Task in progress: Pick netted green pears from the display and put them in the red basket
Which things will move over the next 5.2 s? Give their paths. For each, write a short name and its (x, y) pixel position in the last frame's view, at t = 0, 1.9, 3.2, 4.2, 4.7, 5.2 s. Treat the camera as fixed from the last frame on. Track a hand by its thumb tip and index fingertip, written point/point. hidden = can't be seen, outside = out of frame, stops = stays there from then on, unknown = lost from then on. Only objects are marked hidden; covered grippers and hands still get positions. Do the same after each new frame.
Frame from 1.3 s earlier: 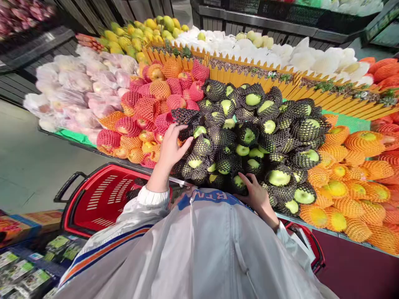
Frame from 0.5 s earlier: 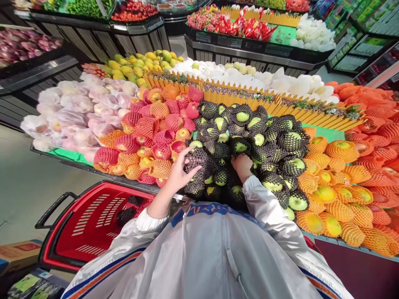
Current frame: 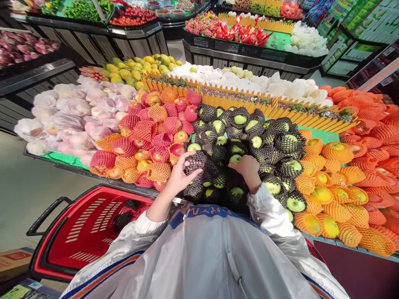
green pear in black foam net: (196, 164) (216, 184) hidden hidden hidden hidden
green pear half covered in black net: hidden hidden hidden (255, 157) (254, 174) (237, 170)
left hand: (201, 170)/(196, 155) (209, 174)/(221, 183) (231, 137)/(243, 119) (255, 165)/(263, 150) (261, 170)/(257, 167) (243, 172)/(234, 161)
right hand: (230, 165)/(244, 162) (224, 199)/(230, 178) (265, 186)/(275, 176) (282, 186)/(292, 181) (261, 186)/(262, 194) (250, 190)/(254, 192)

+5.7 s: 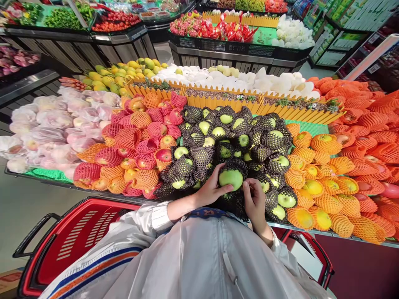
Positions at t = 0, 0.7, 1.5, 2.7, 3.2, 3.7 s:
green pear half covered in black net: (231, 177) (223, 151) hidden hidden hidden hidden
bare green pear: hidden hidden (242, 162) (221, 142) (231, 196) (222, 182)
empty black foam net: hidden hidden (278, 183) (296, 198) (249, 182) (256, 185)
left hand: (234, 186)/(227, 164) (222, 143)/(223, 139) (237, 164)/(244, 163) (220, 150)/(221, 139) (226, 202)/(233, 198) (223, 186)/(226, 180)
right hand: (245, 185)/(244, 186) (231, 196)/(235, 176) (265, 181)/(281, 172) (285, 191)/(305, 177) (244, 190)/(247, 172) (265, 193)/(257, 191)

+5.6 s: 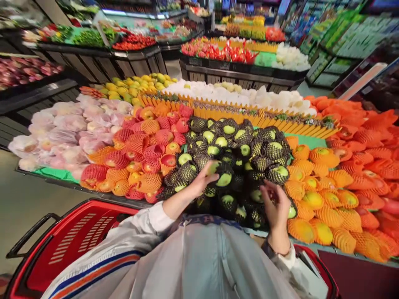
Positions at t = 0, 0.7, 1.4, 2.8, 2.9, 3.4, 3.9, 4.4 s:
green pear in black foam net: hidden (258, 191) (275, 162) hidden hidden hidden hidden hidden
left hand: (219, 178)/(219, 167) (221, 182)/(235, 171) (225, 188)/(236, 184) (207, 183)/(215, 179) (205, 183)/(214, 179) (212, 179)/(220, 176) (216, 186)/(220, 165) (210, 182)/(208, 165)
right hand: (260, 189)/(261, 183) (253, 200)/(264, 185) (262, 164)/(274, 155) (211, 145)/(214, 125) (222, 143)/(226, 124) (257, 172)/(266, 160) (217, 180)/(225, 167) (260, 178)/(276, 166)

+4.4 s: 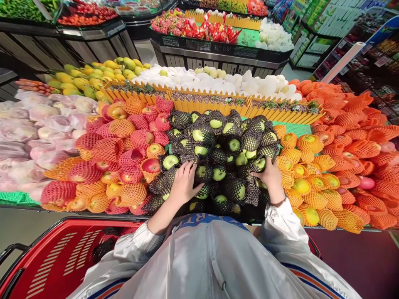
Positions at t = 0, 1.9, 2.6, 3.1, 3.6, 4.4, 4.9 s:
green pear in black foam net: hidden (241, 109) (244, 121) (244, 121) hidden hidden hidden
green pear in black foam net: hidden hidden hidden (255, 160) (253, 148) (237, 120) (215, 121)
left hand: (201, 182)/(197, 165) (187, 170)/(182, 156) (200, 179)/(200, 166) (223, 197)/(219, 176) (219, 194)/(218, 179) (209, 209)/(212, 202) (213, 196)/(209, 199)
right hand: (251, 171)/(267, 157) (238, 119)/(250, 99) unknown

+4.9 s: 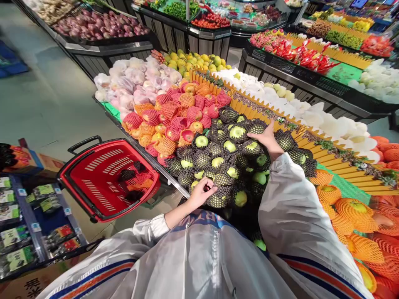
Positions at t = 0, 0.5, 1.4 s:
green pear in black foam net: (257, 130) (287, 145) (287, 145)
black foam net sleeve: (218, 194) (221, 189) (220, 183)
left hand: (217, 187)/(211, 188) (220, 188)/(215, 180) (212, 177)/(217, 173)
right hand: (248, 135)/(271, 121) (227, 184)/(228, 180) (233, 189)/(236, 185)

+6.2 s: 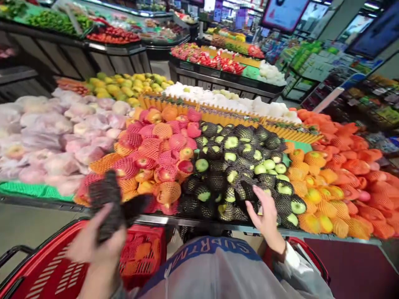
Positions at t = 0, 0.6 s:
black foam net sleeve: (107, 203) (268, 212)
left hand: (120, 216)/(105, 206) (266, 223)/(264, 210)
right hand: (248, 202)/(252, 190) (280, 221)/(272, 214)

